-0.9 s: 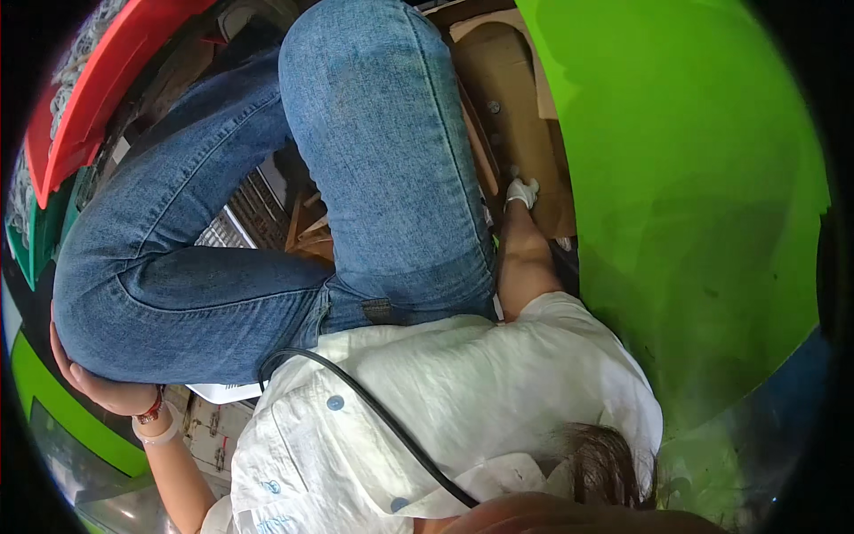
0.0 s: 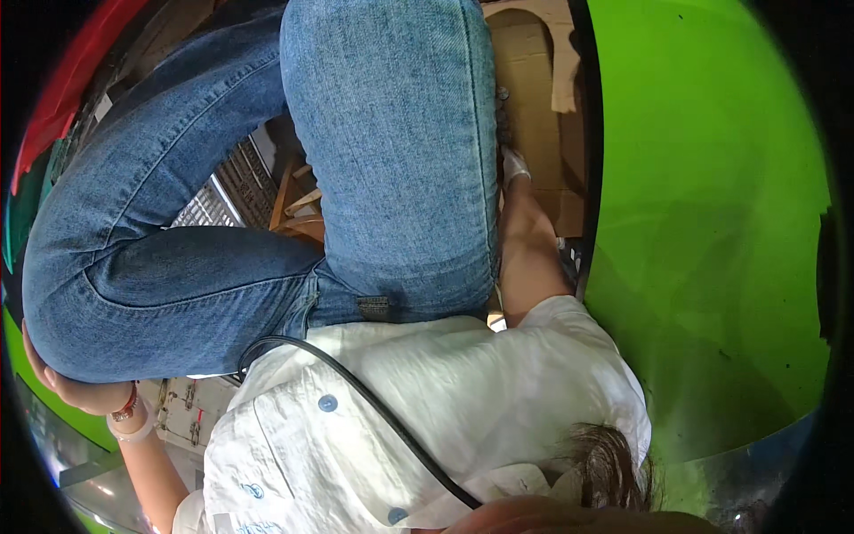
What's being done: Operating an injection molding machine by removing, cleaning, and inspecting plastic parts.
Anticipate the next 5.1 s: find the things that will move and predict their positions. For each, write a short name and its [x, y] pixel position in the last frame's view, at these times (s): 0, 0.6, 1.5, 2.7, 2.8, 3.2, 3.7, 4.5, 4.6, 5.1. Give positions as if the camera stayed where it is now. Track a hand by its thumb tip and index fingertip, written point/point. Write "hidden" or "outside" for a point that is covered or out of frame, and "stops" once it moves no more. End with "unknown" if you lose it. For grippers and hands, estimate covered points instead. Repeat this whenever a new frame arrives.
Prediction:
handful of small grey plastic parts: hidden hidden hidden hidden hidden [134, 380] [113, 374] hidden hidden hidden
clear plastic bag of grey parts: hidden hidden hidden hidden hidden [136, 272] [136, 272] [136, 272] [136, 272] [149, 235]
left hand: [43, 373]/[30, 317] [47, 389]/[28, 319] [58, 389]/[34, 327] [44, 373]/[28, 292] [45, 360]/[32, 282] [78, 400]/[49, 380] [96, 338]/[88, 337] [162, 232]/[175, 229] [175, 225]/[183, 232] [212, 218]/[215, 221]
right hand: [500, 144]/[504, 145] [502, 109]/[516, 116] [510, 113]/[517, 118] [528, 46]/[511, 41] [526, 55]/[508, 49] [144, 370]/[102, 378] [116, 402]/[94, 407] [402, 9]/outside [463, 18]/[437, 3] outside

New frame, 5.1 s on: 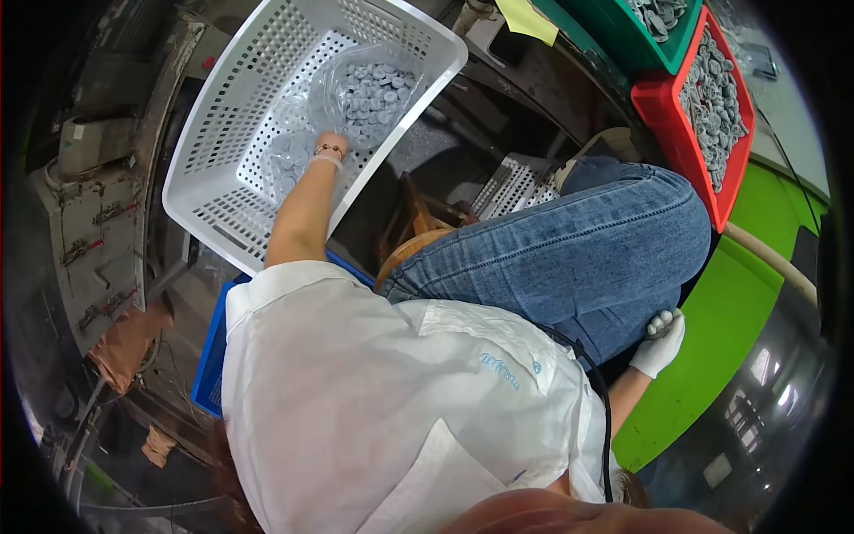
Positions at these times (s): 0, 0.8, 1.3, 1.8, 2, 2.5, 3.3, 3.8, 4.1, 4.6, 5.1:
clear plastic bag of grey parts: [364, 96] [372, 88] [372, 87] [370, 85] [368, 78] [379, 85] [357, 85] [370, 83] [370, 83] hidden hidden
left hand: [343, 145]/[337, 148] [393, 123]/[392, 117] [396, 122]/[396, 111] [423, 87]/[424, 84] [430, 72]/[434, 63] [355, 71]/[336, 68] [384, 88]/[390, 76] [377, 108]/[378, 99] [359, 69]/[354, 46] [687, 110]/[707, 106] [676, 87]/[703, 88]
right hand: [682, 318]/[674, 309] [683, 311]/[677, 302] [683, 311]/[677, 302] [683, 315]/[677, 306] [684, 314]/[678, 303] [685, 313]/[679, 303] [685, 313]/[679, 303] [682, 317]/[676, 306] [677, 317]/[673, 310] [673, 314]/[667, 306] [669, 302]/[664, 299]

